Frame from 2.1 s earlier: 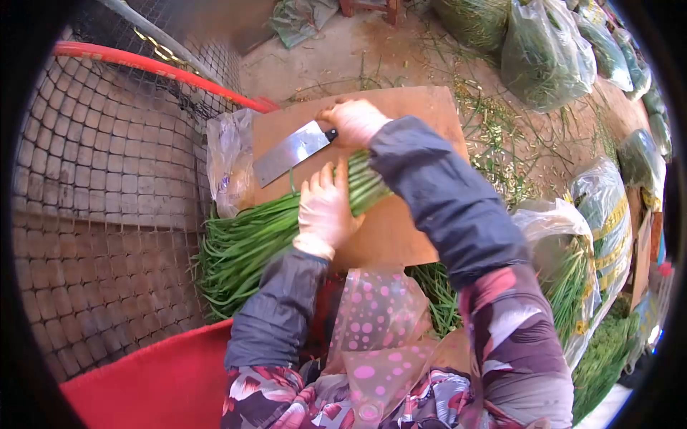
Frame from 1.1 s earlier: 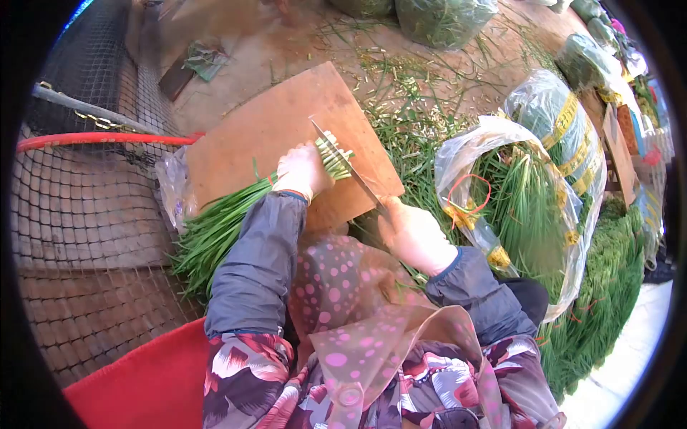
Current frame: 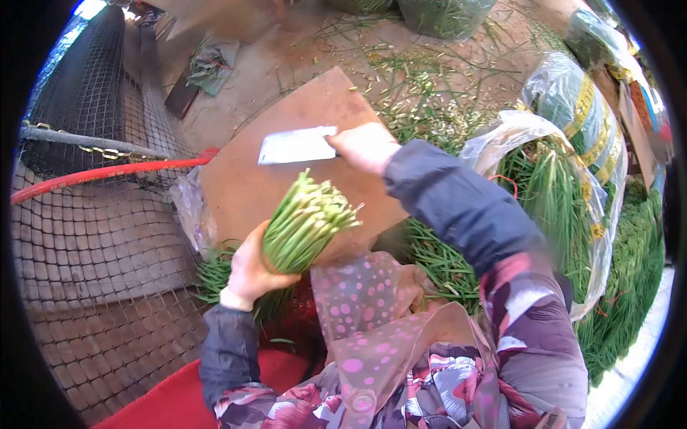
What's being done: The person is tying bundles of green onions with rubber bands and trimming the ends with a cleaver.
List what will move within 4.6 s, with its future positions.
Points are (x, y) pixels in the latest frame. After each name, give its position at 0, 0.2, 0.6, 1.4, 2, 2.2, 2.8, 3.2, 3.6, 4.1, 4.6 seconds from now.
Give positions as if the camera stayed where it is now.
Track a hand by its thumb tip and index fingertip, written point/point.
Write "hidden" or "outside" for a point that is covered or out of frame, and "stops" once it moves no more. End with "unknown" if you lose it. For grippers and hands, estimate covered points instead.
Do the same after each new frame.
cleaver with black handle: (306, 145) (255, 172) (249, 176) stops
tied bundle of green onions: (281, 249) (260, 274) (402, 317) (484, 371) hidden hidden outside outside hidden hidden hidden
left hand: (292, 283)/(267, 225) (263, 308)/(259, 248) (372, 313)/(364, 238) (421, 385)/(446, 330) unknown
right hand: (321, 150)/(327, 148) (306, 149)/(300, 143) (450, 256)/(457, 195) (554, 331)/(532, 331) unknown

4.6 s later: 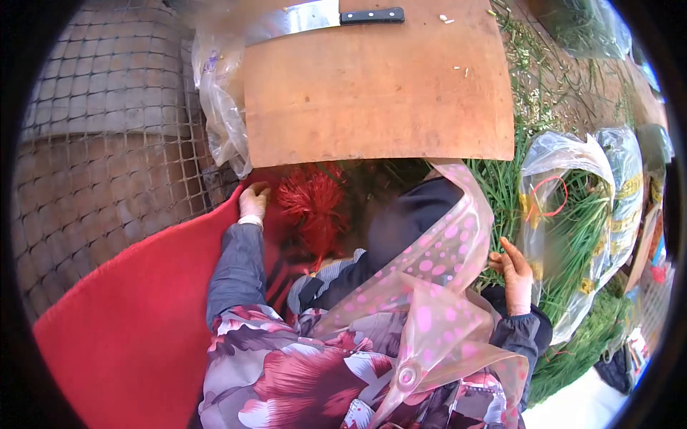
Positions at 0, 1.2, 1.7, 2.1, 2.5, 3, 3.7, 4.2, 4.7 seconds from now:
red tie string: hidden (409, 86) (411, 60) stops
loose bunch of green onions: (576, 231) (576, 231) (576, 231) (579, 231) (588, 262) (566, 256) (576, 258) (593, 334) (542, 398)
knotted red string loop: (549, 196) (549, 196) (549, 196) (556, 187) (562, 217) (565, 203) hidden hidden hidden
left hand: (271, 189)/(267, 183) (455, 33)/(455, 32) (480, 31)/(477, 5) (579, 238)/(584, 225) (589, 230)/(588, 224) (568, 292)/(580, 255) (594, 262)/(598, 228) unknown
right hand: (503, 255)/(502, 241) (580, 272)/(585, 260) (591, 254)/(610, 254) (579, 222)/(605, 227) (595, 264)/(609, 250) (561, 270)/(589, 256) (569, 230)/(576, 208) (619, 314)/(620, 293) outside/(563, 365)

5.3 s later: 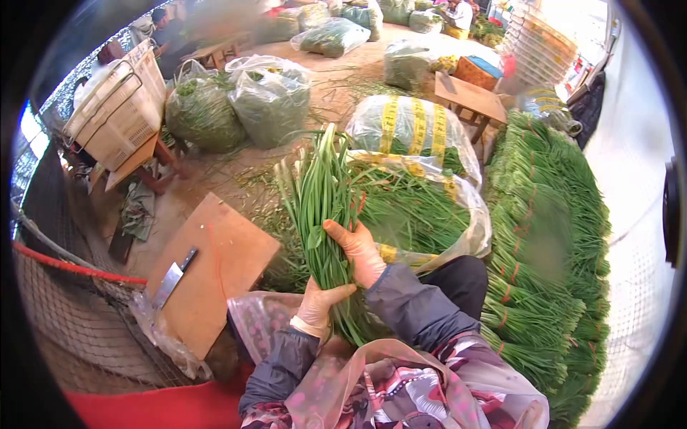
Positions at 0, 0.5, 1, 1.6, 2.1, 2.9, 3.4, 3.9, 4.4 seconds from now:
loose bunch of green onions: (325, 231) (302, 273) (301, 286) (207, 264) (291, 264) (294, 292) (257, 291) (276, 301) (265, 272)
left hand: (351, 290)/(343, 261) (297, 336)/(300, 306) (292, 372)/(294, 353) (234, 344)/(240, 337) (315, 335)/(279, 284) (294, 358)/(295, 336) (264, 359)/(266, 337) (265, 364)/(260, 330) (270, 346)/(260, 314)
right hand: (325, 223)/(327, 210) (331, 260)/(326, 259) (368, 192)/(355, 191) (335, 264)/(339, 238) (287, 243)/(282, 235) (378, 167)/(371, 168) (347, 237)/(342, 215) (385, 160)/(376, 167) (279, 269)/(281, 262)

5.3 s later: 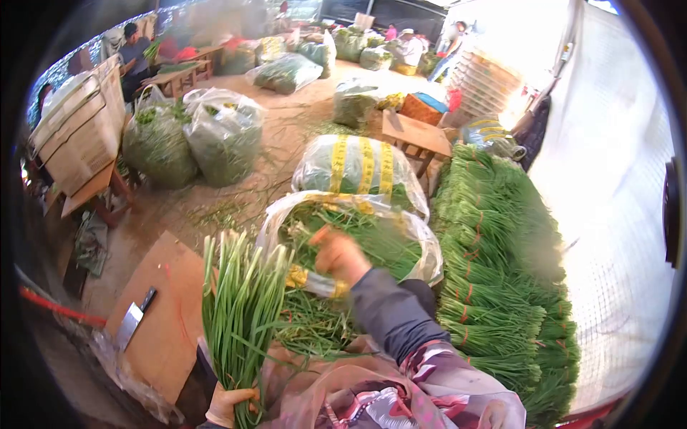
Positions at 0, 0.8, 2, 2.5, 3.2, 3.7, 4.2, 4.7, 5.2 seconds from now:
loose bunch of green onions: (238, 327) (241, 313) (229, 322) (241, 326) (225, 321) (272, 295) (247, 308) (211, 332) (220, 329)
left hand: (255, 375)/(256, 361) (260, 373)/(258, 362) (247, 388)/(250, 381) (252, 391)/(253, 379) (254, 381)/(246, 364) (305, 354)/(266, 317) (281, 361)/(274, 346) (243, 389)/(238, 378) (251, 393)/(246, 382)
right hand: (356, 210)/(347, 210) (312, 247)/(308, 247) (289, 264)/(288, 255) (282, 297)/(273, 290) (297, 312)/(279, 310) (283, 298)/(259, 294) (286, 272)/(285, 253) (337, 274)/(336, 267) (290, 250)/(287, 255)

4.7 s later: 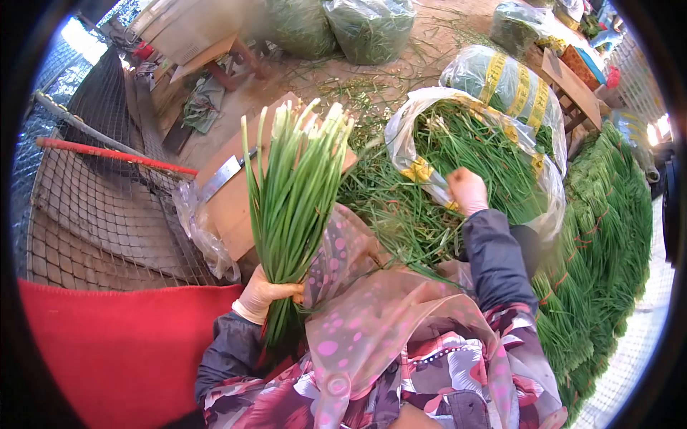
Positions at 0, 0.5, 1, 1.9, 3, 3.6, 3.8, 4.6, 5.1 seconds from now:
loose bunch of green onions: (290, 214) (301, 213) (307, 205) (319, 209) (317, 217) (312, 219) (301, 223) (321, 228) (325, 232)
left hand: (299, 286)/(299, 273) (305, 293)/(306, 279) (322, 273)/(323, 257) (333, 270)/(334, 252) (311, 294)/(320, 278) (307, 292)/(313, 270) (298, 291)/(298, 268) (299, 287)/(296, 258) (293, 288)/(288, 259)
right hand: (448, 197)/(449, 188) (410, 150)/(403, 155) (340, 223)/(335, 216) (333, 224)/(341, 233) (401, 173)/(405, 163) (421, 152)/(409, 146) (437, 207)/(437, 200) (372, 192)/(371, 182) (438, 188)/(437, 185)

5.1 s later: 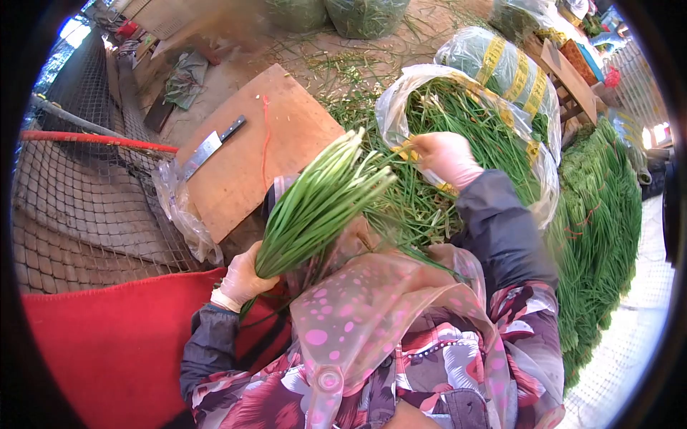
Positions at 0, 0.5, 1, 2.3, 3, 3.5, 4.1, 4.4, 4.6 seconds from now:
loose bunch of green onions: (311, 214) (309, 217) (301, 220) (310, 247) (294, 260) (310, 249) (321, 240) stops
left hand: (277, 276)/(271, 245) (279, 275)/(273, 244) (274, 282)/(273, 249) (267, 285)/(282, 241) (268, 281)/(285, 239) (276, 275)/(292, 246) (279, 279)/(292, 247) (285, 280)/(290, 242) (286, 280)/(289, 240)
right hand: (433, 170)/(432, 166) (372, 174)/(359, 171) (425, 172)/(419, 163) (372, 176)/(371, 175) (317, 226)/(318, 235) (387, 165)/(392, 156) (372, 163)/(360, 160) (366, 157)/(359, 153) (368, 166)/(368, 167)

